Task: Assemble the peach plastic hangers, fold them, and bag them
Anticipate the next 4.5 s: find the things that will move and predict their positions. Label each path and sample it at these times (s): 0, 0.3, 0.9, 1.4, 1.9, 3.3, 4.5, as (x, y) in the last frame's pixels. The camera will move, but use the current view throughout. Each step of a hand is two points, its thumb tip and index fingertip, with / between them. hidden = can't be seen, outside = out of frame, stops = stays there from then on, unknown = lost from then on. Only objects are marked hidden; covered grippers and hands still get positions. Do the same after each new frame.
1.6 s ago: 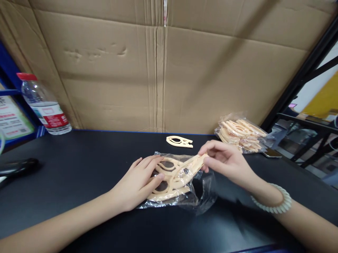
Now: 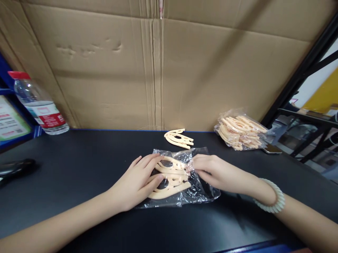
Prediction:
folded peach plastic hanger: (173, 166) (174, 167) (181, 161) (209, 124) (183, 148) stops
right hand: (197, 170)/(188, 181) (189, 177)/(176, 178) (197, 165)/(191, 161) (223, 126)/(225, 124) (203, 144)/(198, 140) (187, 191)/(186, 187) (184, 201)/(181, 188)

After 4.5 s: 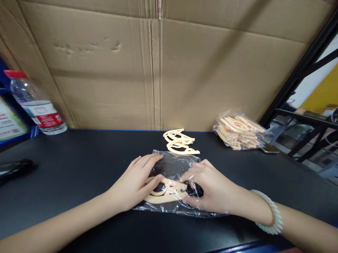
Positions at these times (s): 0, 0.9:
folded peach plastic hanger: (167, 191) (169, 183)
right hand: (183, 200)/(180, 187) (185, 187)/(180, 178)

